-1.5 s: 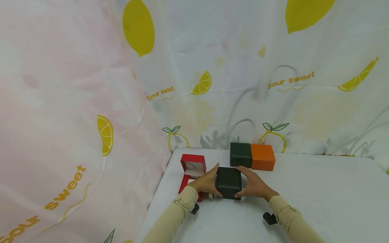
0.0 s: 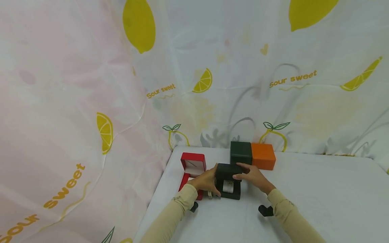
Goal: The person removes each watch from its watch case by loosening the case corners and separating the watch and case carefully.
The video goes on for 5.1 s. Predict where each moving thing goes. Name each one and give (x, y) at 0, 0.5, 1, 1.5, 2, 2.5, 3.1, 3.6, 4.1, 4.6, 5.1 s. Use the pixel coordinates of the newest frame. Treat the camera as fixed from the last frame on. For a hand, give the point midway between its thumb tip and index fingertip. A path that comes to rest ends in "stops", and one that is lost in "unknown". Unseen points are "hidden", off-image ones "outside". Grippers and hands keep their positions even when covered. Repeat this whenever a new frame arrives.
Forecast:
left hand: (218, 179) (220, 179) (217, 180) (217, 181) (225, 183) (226, 186) (225, 186) (226, 184) stops
right hand: (232, 170) (234, 163) (238, 158) (238, 159) (238, 160) (237, 159) (237, 160) (236, 158) (228, 169) (225, 182) (225, 182)

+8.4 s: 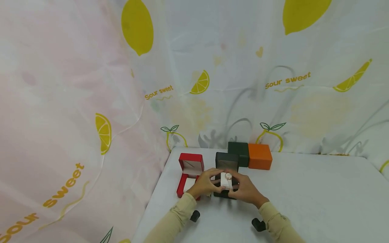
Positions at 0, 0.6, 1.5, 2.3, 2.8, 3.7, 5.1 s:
round watch with white strap: (229, 178) (228, 179) (233, 177) (240, 176) (244, 182) (244, 189) (244, 189)
right hand: (222, 181) (223, 185) (228, 173) (236, 173) (239, 179) (241, 186) (242, 184)

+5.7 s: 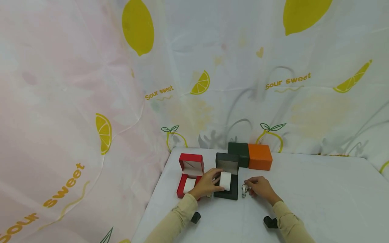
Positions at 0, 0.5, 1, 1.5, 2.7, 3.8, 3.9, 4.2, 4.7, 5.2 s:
right hand: (243, 184) (243, 184) (243, 184) (243, 185) (243, 185) (241, 164) (240, 161) (237, 154) stops

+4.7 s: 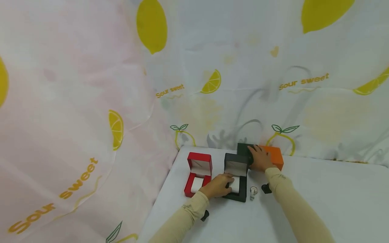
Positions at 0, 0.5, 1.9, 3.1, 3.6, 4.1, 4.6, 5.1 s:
green watch box: (246, 153) (245, 155) (251, 142) (276, 187) (278, 192) stops
left hand: (231, 185) (230, 186) (231, 187) (239, 185) (258, 194) (264, 191) stops
right hand: (245, 157) (248, 157) (252, 144) (277, 189) (278, 194) (278, 193) (281, 191) (282, 192)

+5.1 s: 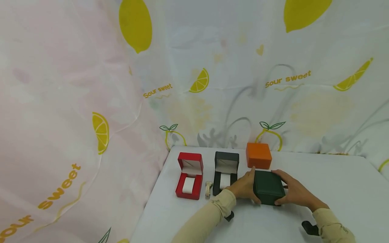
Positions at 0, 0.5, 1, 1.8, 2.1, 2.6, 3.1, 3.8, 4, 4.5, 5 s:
green watch box: (269, 188) (269, 187) (268, 187) (269, 187) (269, 186) (268, 182) stops
left hand: (256, 185) (255, 185) (254, 185) (254, 185) (254, 184) (254, 185) (254, 185) (254, 187) (261, 187) stops
right hand: (270, 187) (270, 186) (270, 183) (270, 175) (271, 173) (272, 165) (274, 160) stops

